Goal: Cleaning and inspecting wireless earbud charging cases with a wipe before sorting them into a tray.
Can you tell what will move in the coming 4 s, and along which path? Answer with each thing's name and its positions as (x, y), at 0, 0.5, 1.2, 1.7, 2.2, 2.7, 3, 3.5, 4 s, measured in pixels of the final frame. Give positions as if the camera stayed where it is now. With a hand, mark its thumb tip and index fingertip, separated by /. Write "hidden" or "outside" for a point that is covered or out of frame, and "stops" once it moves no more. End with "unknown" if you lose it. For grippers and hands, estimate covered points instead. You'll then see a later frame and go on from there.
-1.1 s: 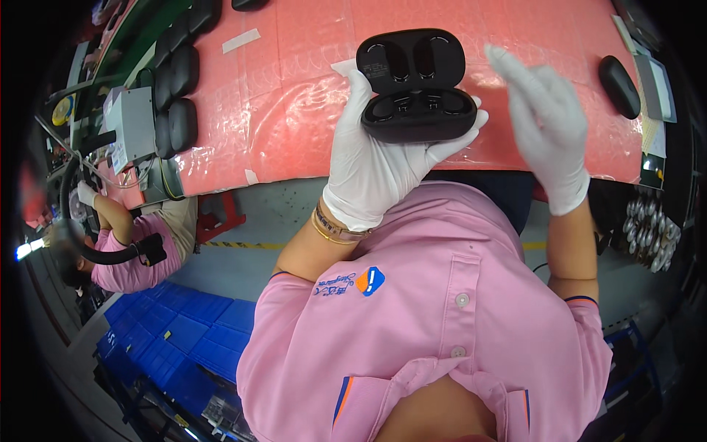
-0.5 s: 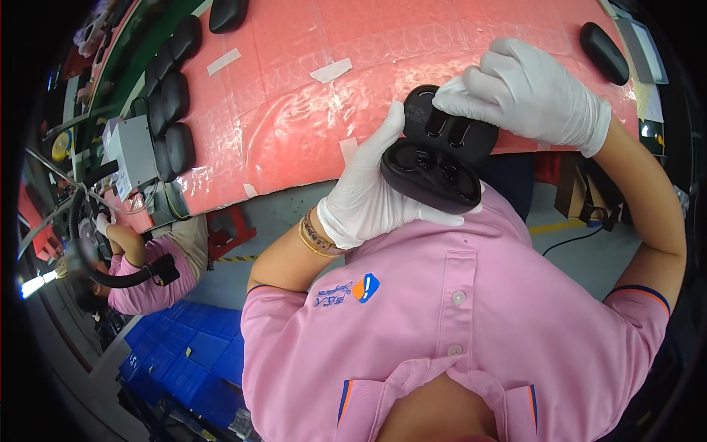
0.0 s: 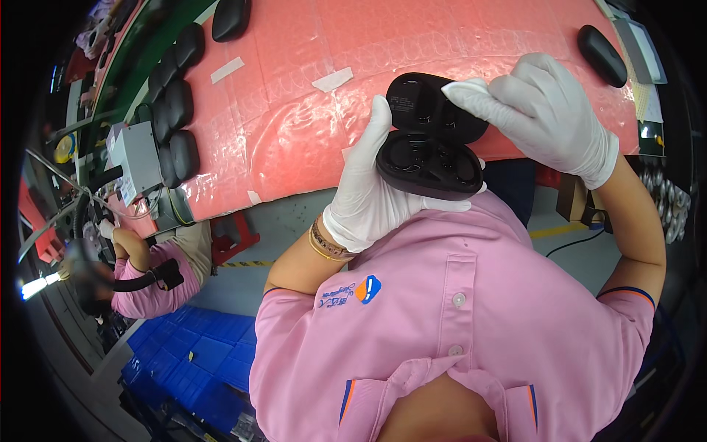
black earbud charging case: (432, 139) (422, 111) (418, 103) (433, 109) (421, 108) (429, 104) (423, 105) (422, 113) (423, 115)
small white wipe: (465, 87) (481, 61) (435, 93) (426, 55) (453, 144) (430, 122) (423, 152) (439, 107) (419, 109)
left hand: (369, 95)/(456, 115) (354, 69)/(420, 60) (386, 78)/(415, 63) (391, 75)/(413, 53) (386, 80)/(430, 73) (394, 86)/(435, 78) (376, 77)/(453, 86) (375, 86)/(444, 105) (371, 91)/(435, 105)
right hand: (502, 107)/(456, 85) (495, 88)/(473, 53) (463, 132)/(433, 94) (464, 92)/(432, 56) (478, 154)/(446, 139) (456, 155)/(417, 133) (440, 171)/(409, 153) (466, 128)/(429, 99) (448, 137)/(409, 101)

